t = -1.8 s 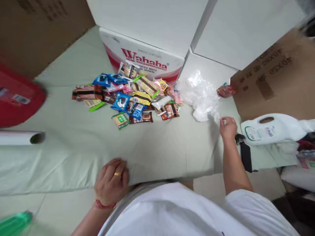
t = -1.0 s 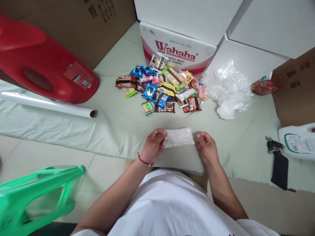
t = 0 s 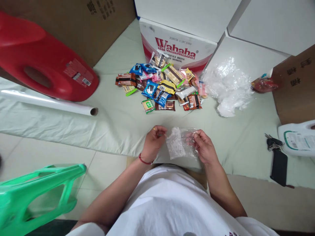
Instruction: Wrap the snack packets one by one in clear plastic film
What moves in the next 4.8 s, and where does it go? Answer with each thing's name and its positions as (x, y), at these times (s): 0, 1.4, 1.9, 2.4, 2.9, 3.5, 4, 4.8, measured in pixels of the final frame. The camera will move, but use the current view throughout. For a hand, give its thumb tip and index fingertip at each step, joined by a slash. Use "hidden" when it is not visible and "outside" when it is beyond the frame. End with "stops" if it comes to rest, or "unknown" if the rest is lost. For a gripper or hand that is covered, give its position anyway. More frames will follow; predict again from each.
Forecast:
clear plastic film sheet: (180, 142) (183, 132) (181, 131) (183, 135) (177, 135) (168, 131) (177, 128) (168, 130)
left hand: (169, 135)/(166, 132) (160, 122)/(156, 127) (155, 119)/(152, 122) (159, 128)/(158, 124) (161, 129)/(156, 121) (158, 118)/(157, 122) (157, 120)/(157, 121) (158, 140)/(156, 143)
right hand: (194, 134)/(194, 137) (209, 127)/(209, 131) (210, 128)/(211, 131) (214, 139)/(214, 142) (175, 121)/(173, 121) (176, 124)/(173, 124) (168, 138)/(165, 139) (168, 136)/(171, 138)

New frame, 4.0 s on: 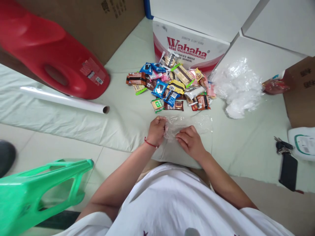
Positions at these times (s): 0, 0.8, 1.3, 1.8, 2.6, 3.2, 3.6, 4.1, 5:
clear plastic film sheet: (187, 128) (179, 130) (177, 145) (178, 131) (177, 128) (175, 130) (175, 137) (179, 137) (177, 142)
left hand: (167, 119)/(166, 121) (169, 140)/(167, 142) (152, 124)/(148, 125) (154, 112)/(155, 114) (150, 124)/(148, 131) (164, 134)/(158, 138) (154, 143)/(146, 143) (177, 129)/(177, 123) (167, 125)/(169, 116)
right hand: (178, 138)/(175, 138) (180, 135)/(182, 138) (198, 131)/(200, 131) (202, 124)/(206, 126) (211, 117)/(210, 121) (188, 135)/(190, 130) (202, 139)/(202, 136) (200, 140)/(203, 138) (204, 108)/(208, 102)

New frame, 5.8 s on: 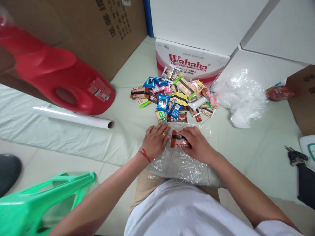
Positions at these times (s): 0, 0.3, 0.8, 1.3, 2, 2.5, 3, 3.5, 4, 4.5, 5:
red-brown snack packet with dark stripe: (181, 140) (181, 143) (181, 143) (181, 143) (181, 143) (185, 142) (174, 152) (173, 153) (176, 153) stops
red-brown snack packet with dark stripe: (140, 93) (140, 93) (140, 94) (163, 103) (180, 141) (187, 140) (175, 149) (174, 150) (176, 151) stops
left hand: (169, 136)/(171, 128) (169, 137)/(171, 128) (169, 137)/(171, 127) (168, 136)/(172, 127) (169, 136)/(171, 127) (168, 137)/(172, 126) (168, 136)/(171, 127) (167, 136)/(171, 127) (160, 128)/(160, 116) (169, 126)/(173, 126) (161, 163)/(174, 162)
right hand: (184, 147)/(176, 135) (166, 120)/(162, 114) (153, 102)/(153, 97) (158, 111)/(160, 101) (181, 147)/(179, 135) (185, 148)/(185, 134) (173, 159)/(172, 140) (170, 161)/(172, 142) (187, 126)/(187, 117) (192, 131)/(190, 131) (195, 164)/(186, 161)

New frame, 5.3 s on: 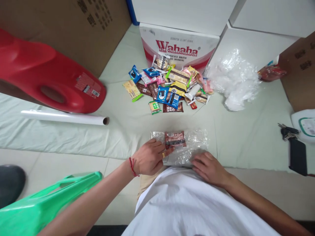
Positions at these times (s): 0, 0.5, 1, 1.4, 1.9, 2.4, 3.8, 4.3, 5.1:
clear plastic film sheet: (181, 146) (178, 144) (169, 138) (169, 139) (172, 137) (170, 137) (186, 142) (188, 142) (178, 136)
left hand: (162, 159)/(174, 150) (165, 154)/(168, 152) (154, 157)/(161, 147) (156, 155)/(158, 158) (157, 136)/(156, 142) (158, 135)/(158, 133) (177, 145)/(178, 131) (176, 145)/(178, 132) (177, 147)/(180, 143)
right hand: (195, 166)/(191, 163) (192, 156)/(187, 158) (181, 135)/(178, 137) (181, 135)/(178, 137) (187, 134)/(186, 135) (179, 142)/(170, 137) (195, 150)/(199, 138) (214, 150)/(214, 152) (179, 133)/(185, 136)

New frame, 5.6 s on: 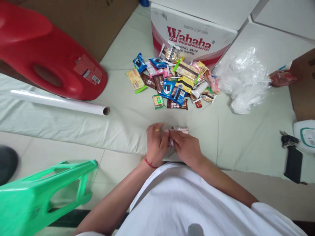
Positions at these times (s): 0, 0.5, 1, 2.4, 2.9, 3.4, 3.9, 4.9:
clear plastic film sheet: (180, 132) (180, 133) (186, 133) (288, 73) stops
red-brown snack packet with dark stripe: (180, 132) (180, 133) (186, 133) (288, 73) stops
red-brown snack packet with dark stripe: (180, 132) (180, 132) (186, 133) (288, 73) stops
clear plastic film sheet: hidden hidden hidden (259, 91) (276, 89) (305, 88) (202, 117) (198, 121)
left hand: (165, 131)/(165, 127) (173, 126)/(173, 130) (184, 132)/(186, 125) unknown
right hand: (174, 139)/(167, 134) (186, 150)/(177, 143) (186, 137)/(183, 128) (285, 99)/(281, 101) unknown

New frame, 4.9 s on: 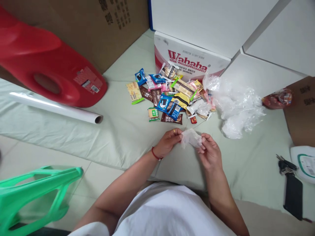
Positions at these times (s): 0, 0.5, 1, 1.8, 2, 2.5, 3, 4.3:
clear plastic film sheet: (191, 138) (186, 135) (190, 141) (184, 138) (183, 136) (188, 134) (187, 137) (185, 146)
left hand: (184, 135)/(182, 138) (181, 131)/(178, 134) (182, 131)/(179, 135) (184, 132)/(184, 131) (183, 131)/(183, 128) (182, 132)/(174, 128) (189, 142)/(185, 146) (188, 151)/(183, 142)
right hand: (202, 138)/(202, 136) (190, 147)/(191, 141) (193, 141)/(193, 141) (198, 138)/(198, 141) (200, 141)/(195, 144) (195, 145)/(194, 144) (197, 145)/(196, 145) (195, 155)/(190, 153)

